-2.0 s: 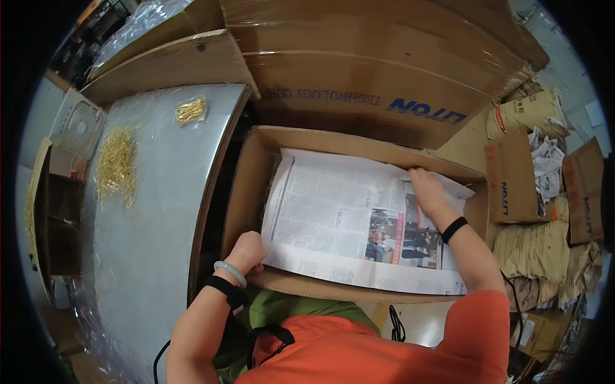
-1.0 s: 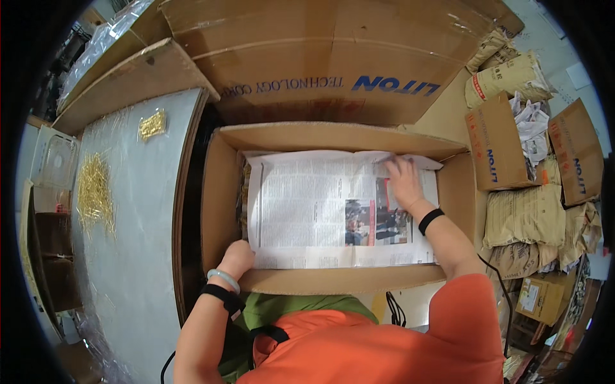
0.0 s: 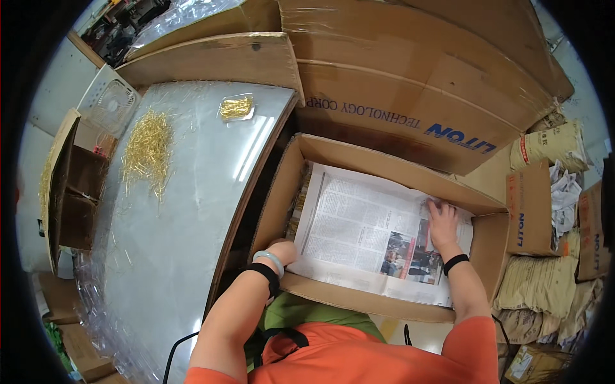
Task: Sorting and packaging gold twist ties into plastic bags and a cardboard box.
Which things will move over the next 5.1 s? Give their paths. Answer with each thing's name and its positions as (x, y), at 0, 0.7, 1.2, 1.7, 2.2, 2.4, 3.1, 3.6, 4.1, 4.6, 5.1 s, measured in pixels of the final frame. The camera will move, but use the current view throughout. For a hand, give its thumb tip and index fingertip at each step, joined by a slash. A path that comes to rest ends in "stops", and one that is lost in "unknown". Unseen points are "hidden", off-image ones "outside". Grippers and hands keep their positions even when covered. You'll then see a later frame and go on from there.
clear plastic pack of gold ties: (236, 108) (236, 108) (236, 108) (236, 108) (236, 108) (236, 108) (245, 105) (289, 140) (332, 177) (329, 172) (322, 175)
left hand: (289, 257)/(288, 258) (290, 255)/(289, 254) (295, 251)/(292, 253) (300, 271)/(305, 256) (301, 275)/(305, 257) (305, 274)/(305, 263) (264, 334)/(263, 318) (218, 350)/(215, 344) (189, 339)/(188, 335) (190, 338)/(188, 335) (184, 336)/(186, 333)
right hand: (430, 216)/(429, 203) (399, 213)/(398, 195) (395, 217)/(397, 201) (418, 214)/(424, 201) (411, 212)/(416, 198) (381, 203)/(383, 191) (267, 92)/(269, 97) (319, 126)/(317, 133) (348, 171)/(348, 174) (344, 172)/(344, 170) (341, 176)/(342, 172)

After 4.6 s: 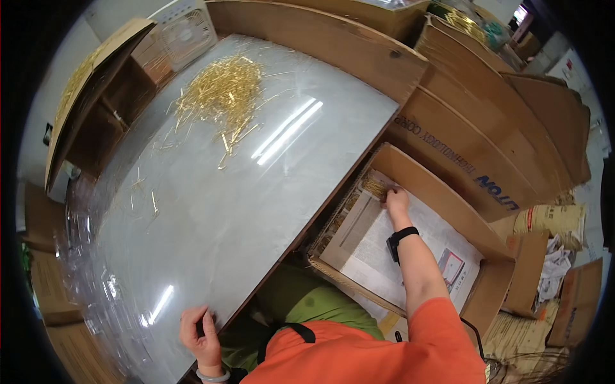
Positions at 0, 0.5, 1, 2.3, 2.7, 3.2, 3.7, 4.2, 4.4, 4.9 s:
small bunch of gold twist ties: hidden hidden hidden hidden hidden (141, 278) (141, 278) (141, 278) (147, 286) (161, 294)
left hand: (205, 315)/(204, 311) (197, 312)/(199, 308) (194, 308)/(192, 303) (224, 308)/(219, 303) (204, 324)/(191, 319) (202, 319)/(176, 310) (202, 315)/(172, 304) (200, 315)/(170, 305) (197, 314)/(168, 304) (204, 322)/(177, 306)
right hand: (388, 188)/(387, 187) (385, 191)/(385, 188) (386, 194)/(393, 187) (186, 114)/(182, 90) (129, 164)/(134, 141) (152, 169)/(152, 148) (130, 224)/(125, 219) (125, 242)/(116, 233) (151, 256)/(137, 248) (210, 299)/(186, 280)

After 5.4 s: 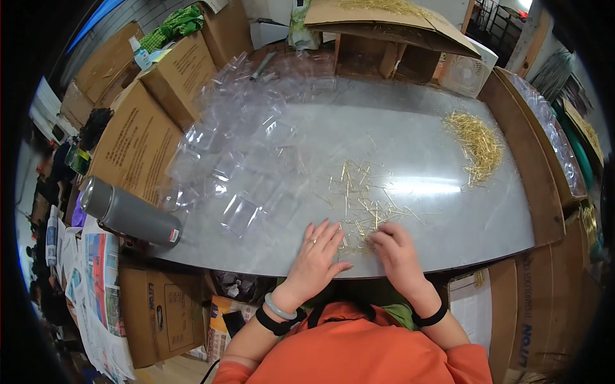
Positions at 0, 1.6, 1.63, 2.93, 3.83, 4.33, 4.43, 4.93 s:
small bunch of gold twist ties: (360, 235) (360, 250) (357, 250) (343, 248) (348, 248) (349, 250) (360, 247) (368, 244)
left hand: (347, 264)/(340, 231) (352, 264)/(358, 234) (352, 264)/(356, 233) (339, 271)/(339, 222) (343, 263)/(345, 235) (348, 262)/(350, 231) (353, 262)/(353, 234) (353, 257)/(359, 229)
right hand: (375, 251)/(375, 233) (365, 264)/(369, 234) (362, 265)/(365, 235) (354, 261)/(355, 238) (358, 255)/(357, 234) (361, 253)/(354, 236) (369, 258)/(365, 234) (365, 268)/(373, 220)

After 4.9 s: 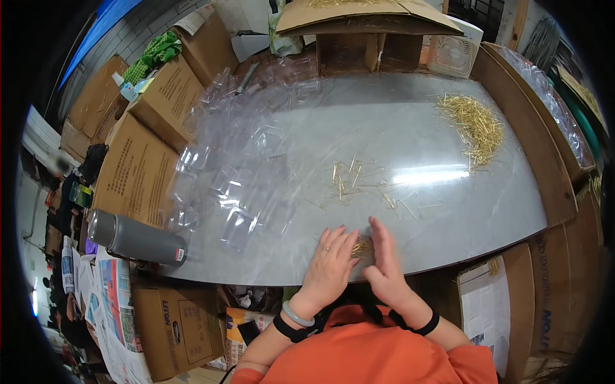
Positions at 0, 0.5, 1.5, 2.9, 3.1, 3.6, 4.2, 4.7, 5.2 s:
small bunch of gold twist ties: (362, 247) (339, 252) (344, 251) (350, 253) (351, 250) (362, 247) (363, 250) (353, 256) (347, 254)
left hand: (354, 260)/(356, 231) (324, 264)/(324, 229) (333, 268)/(332, 249) (355, 279)/(338, 243) (352, 269)/(340, 229) (347, 261)/(352, 236) (346, 263)/(352, 237) (345, 260)/(345, 235) (273, 233)/(274, 243)
right hand: (367, 270)/(370, 220) (357, 260)/(353, 241) (357, 259)/(353, 239) (360, 259)/(349, 237) (362, 258)/(350, 234) (370, 264)/(370, 220) (362, 267)/(368, 231) (361, 259)/(350, 236) (368, 260)/(355, 245)

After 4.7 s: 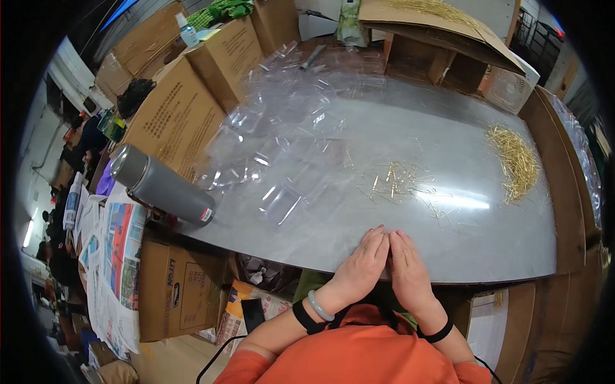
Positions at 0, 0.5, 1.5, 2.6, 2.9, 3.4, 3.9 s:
small bunch of gold twist ties: (389, 255) (383, 251) (357, 288) (373, 269) (375, 266) (380, 267) (382, 265)
clear plastic blister tray: (324, 201) (319, 200) (355, 295) (374, 270) (378, 265) (383, 266) (383, 265)
left hand: (380, 257)/(387, 233) (315, 215)/(311, 225) (350, 296)/(349, 295) (365, 276)/(367, 252) (367, 277)/(368, 254) (370, 276)/(374, 253) (370, 276)/(375, 251)
right hand: (395, 260)/(393, 235) (401, 262)/(394, 245) (379, 299)/(371, 282) (380, 284)/(382, 258) (391, 267)/(395, 247) (391, 261)/(401, 250) (401, 261)/(403, 254)

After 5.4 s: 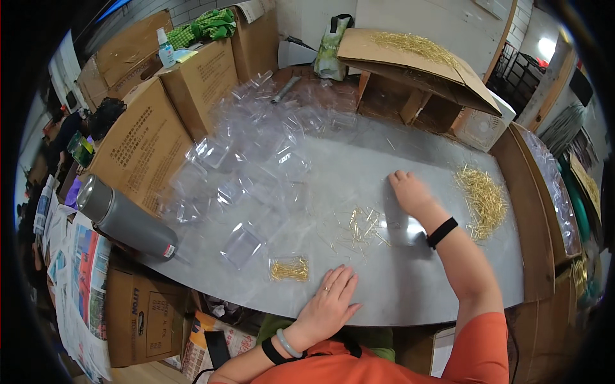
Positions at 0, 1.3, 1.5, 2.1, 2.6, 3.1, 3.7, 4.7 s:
small bunch of gold twist ties: (363, 228) (363, 228) (363, 228) (359, 287) (380, 295) (365, 294) (382, 301) (392, 303)
left hand: (357, 305)/(353, 276) (364, 301)/(352, 265) (362, 305)/(358, 271) (357, 299)/(352, 264) (366, 293)/(365, 265) (325, 302)/(336, 269) (343, 303)/(346, 271) (350, 302)/(361, 279)
right hand: (397, 194)/(391, 180) (311, 203)/(315, 198) (333, 220)/(328, 216) (376, 277)/(370, 265) (373, 311)/(390, 273) (342, 309)/(362, 270) (353, 313)/(369, 272) (364, 306)/(376, 278)

